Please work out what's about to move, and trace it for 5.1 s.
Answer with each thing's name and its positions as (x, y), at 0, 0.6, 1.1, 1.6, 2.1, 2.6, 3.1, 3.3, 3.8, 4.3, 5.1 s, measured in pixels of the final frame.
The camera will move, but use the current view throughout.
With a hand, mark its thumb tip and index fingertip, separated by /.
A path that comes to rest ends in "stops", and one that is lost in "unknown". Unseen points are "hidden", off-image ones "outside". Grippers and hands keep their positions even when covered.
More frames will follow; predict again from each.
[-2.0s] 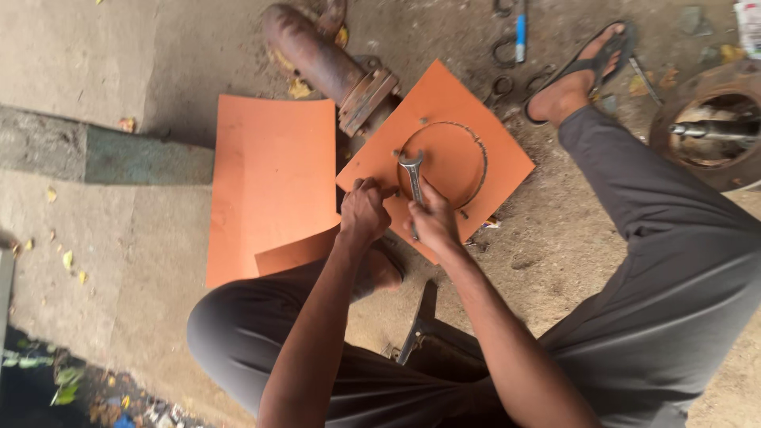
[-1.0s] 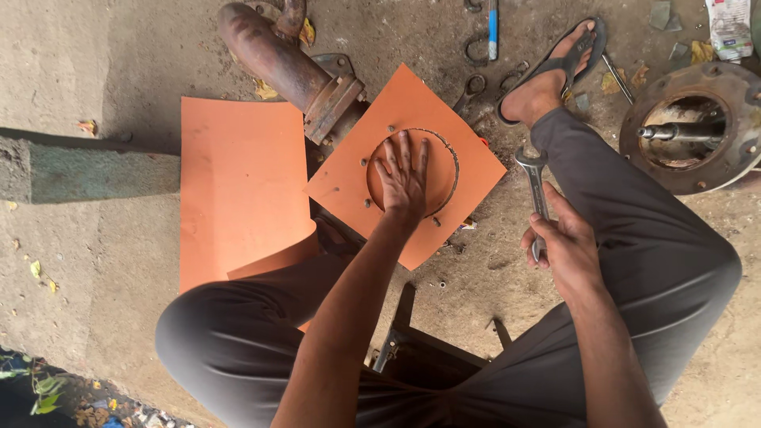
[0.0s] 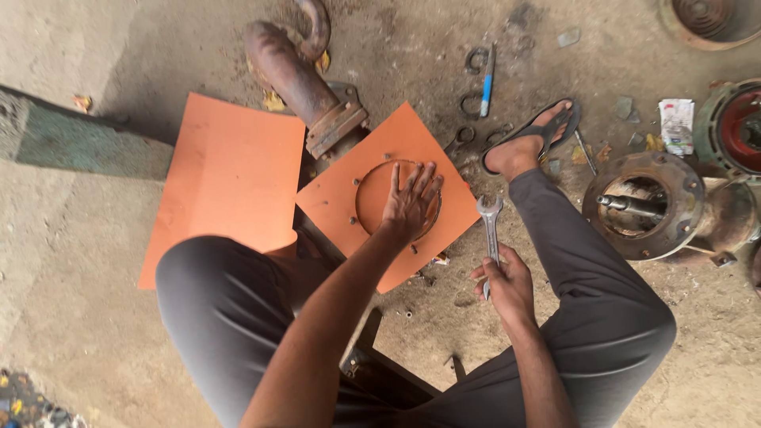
silver open-end wrench: (492, 244) (498, 247) (522, 222) (507, 231) (505, 236) (492, 242) (485, 254) (482, 259) (476, 261) (483, 266) (483, 262)
left hand: (427, 214)/(440, 173) (416, 213)/(424, 162) (412, 218)/(403, 169) (392, 240)/(363, 186) (396, 231)/(368, 180) (387, 234)/(368, 192) (372, 242)/(370, 202) (370, 243)/(369, 204) (412, 230)/(414, 201) (430, 229)/(435, 186) (428, 221)/(425, 169)
right hand: (487, 260)/(489, 247) (494, 264)/(497, 250) (515, 234)/(520, 229) (501, 240)/(502, 235) (498, 245)/(501, 238) (487, 254)/(489, 246) (476, 263)/(478, 260) (473, 266)/(476, 261) (469, 265)/(472, 258) (475, 271)/(479, 268) (474, 270)/(479, 264)

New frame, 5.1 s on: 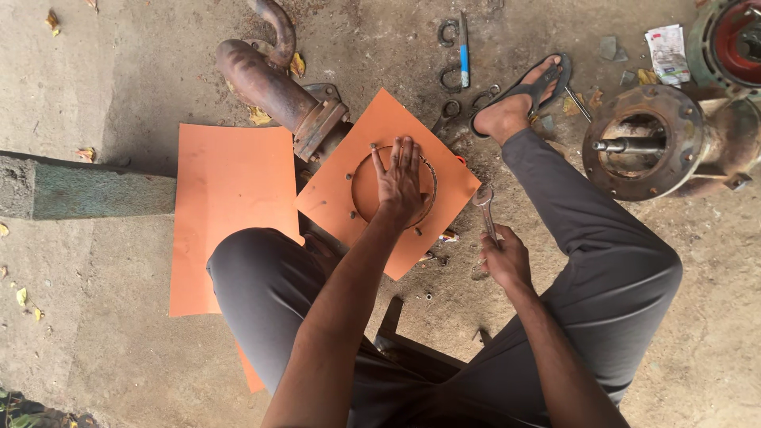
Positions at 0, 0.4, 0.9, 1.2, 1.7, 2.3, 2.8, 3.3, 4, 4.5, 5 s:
silver open-end wrench: (490, 227) (490, 226) (493, 229) (495, 221) (460, 172) (473, 184) (484, 191) (487, 188) (440, 170) (437, 168) (435, 165)
left hand: (427, 196)/(414, 144) (425, 199)/(417, 143) (424, 188)/(417, 142) (416, 179)/(419, 139) (423, 184)/(422, 146) (418, 195)/(420, 155) (415, 196)/(422, 155) (413, 200)/(419, 152) (396, 195)/(407, 152) stops
right hand: (482, 236)/(487, 230) (483, 237)/(488, 229) (488, 237)/(492, 230) (489, 233)/(493, 221) (464, 197)/(464, 173) (477, 209)/(477, 186) (486, 214)/(488, 193) (489, 211)/(490, 189) (451, 189)/(446, 167) stops

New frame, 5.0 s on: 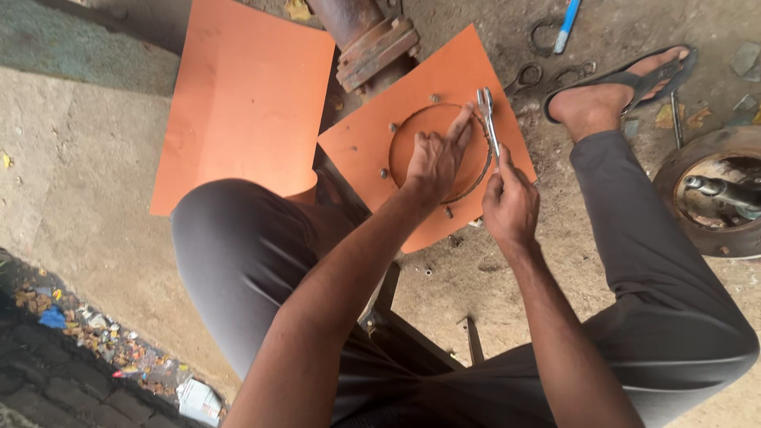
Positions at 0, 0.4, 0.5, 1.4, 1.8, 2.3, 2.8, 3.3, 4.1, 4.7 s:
silver open-end wrench: (493, 141) (504, 137) (498, 145) (500, 142) (498, 142) (501, 141) (502, 138) (499, 141) (525, 139) (499, 139)
right hand: (499, 176)/(506, 144) (505, 172)/(512, 143) (503, 174)/(507, 145) (504, 171)/(510, 141) (505, 169)/(508, 143) (506, 169)/(510, 141) (507, 166)/(514, 137) (508, 173)/(512, 146) (530, 164)/(516, 160) (496, 170)/(503, 149)

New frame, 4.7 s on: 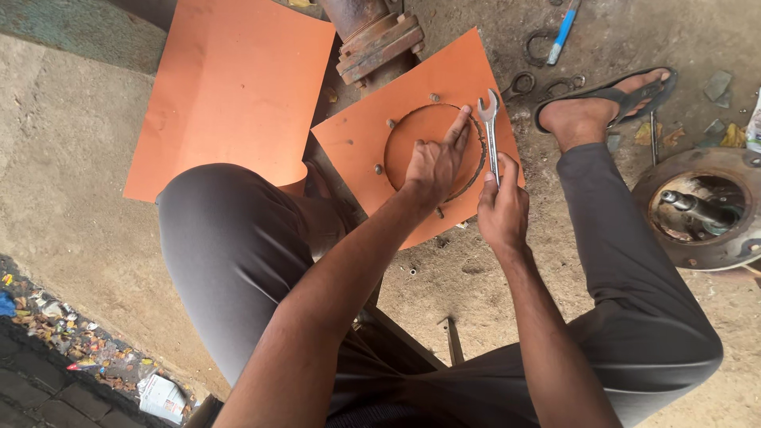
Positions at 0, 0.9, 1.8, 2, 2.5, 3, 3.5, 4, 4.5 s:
silver open-end wrench: (492, 146) (493, 148) (509, 134) (519, 125) (497, 146) (491, 141) (499, 139) stops
right hand: (488, 176)/(495, 156) (493, 174)/(499, 148) (513, 153)/(510, 135) (523, 145)/(518, 157) (498, 178)/(506, 141) (498, 177)/(500, 138) (502, 168)/(505, 132) (501, 176)/(506, 139) (503, 175)/(507, 137)

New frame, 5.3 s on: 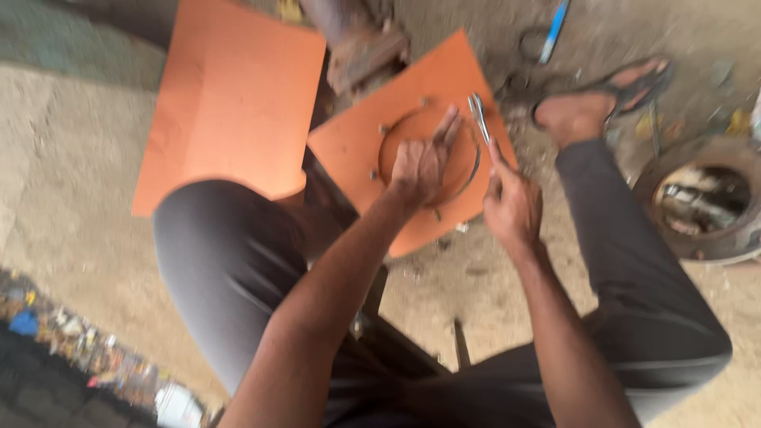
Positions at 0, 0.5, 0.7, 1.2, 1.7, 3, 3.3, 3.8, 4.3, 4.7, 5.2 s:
silver open-end wrench: (489, 140) (494, 133) (490, 136) (493, 134) (482, 145) (483, 143) (531, 148) (524, 152) (519, 157) (525, 155) (530, 159)
left hand: (424, 164)/(451, 114) (426, 159)/(450, 112) (425, 159)/(450, 111) (426, 162)/(449, 115) (428, 164)/(449, 114) (429, 163)/(448, 117) (442, 136)/(457, 101) (433, 138)/(441, 118) (435, 152)/(452, 132) (444, 143)/(456, 125) (425, 141)/(447, 111)
right hand: (494, 175)/(492, 136) (498, 174)/(501, 134) (496, 177)/(495, 140) (495, 168)/(500, 133) (488, 180)/(489, 144) (492, 175)/(492, 142) (523, 182)/(538, 150) (516, 182)/(530, 151) (511, 184)/(526, 154) (516, 187)/(532, 157) (519, 185)/(536, 156)

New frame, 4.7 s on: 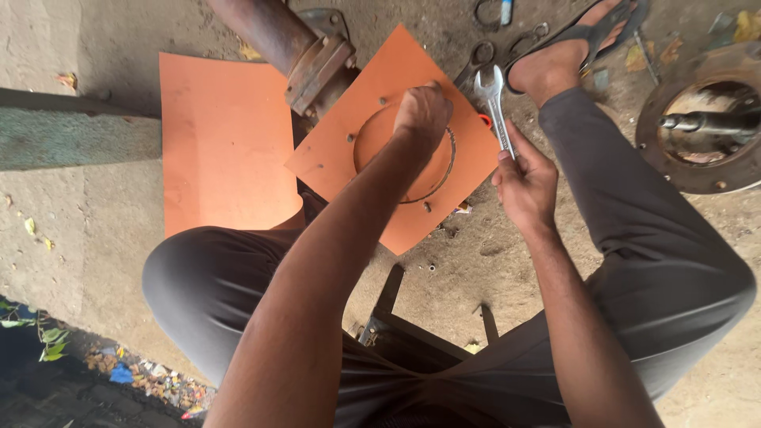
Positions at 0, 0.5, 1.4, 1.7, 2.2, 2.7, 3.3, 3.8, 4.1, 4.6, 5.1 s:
silver open-end wrench: (499, 122) (507, 124) (506, 127) (508, 127) (504, 133) (508, 130) (484, 121) (473, 113) (465, 111) (445, 121) (445, 123)
left hand: (425, 130)/(433, 109) (403, 133)/(417, 98) (418, 114)/(420, 109) (416, 114)/(421, 103) (420, 132)/(420, 95) (421, 130)/(423, 89) (403, 147)/(419, 107) (408, 135)/(412, 101) (411, 133)/(422, 94) (415, 135)/(425, 91) (417, 140)/(424, 87)
right hand: (498, 156)/(508, 122) (502, 153)/(513, 120) (501, 154)/(511, 124) (504, 154)/(516, 123) (501, 159)/(511, 129) (502, 155)/(514, 125) (496, 152)/(491, 120) (489, 126)/(472, 103) (482, 121)/(467, 111) (461, 142)/(460, 138) (455, 159)/(451, 145)

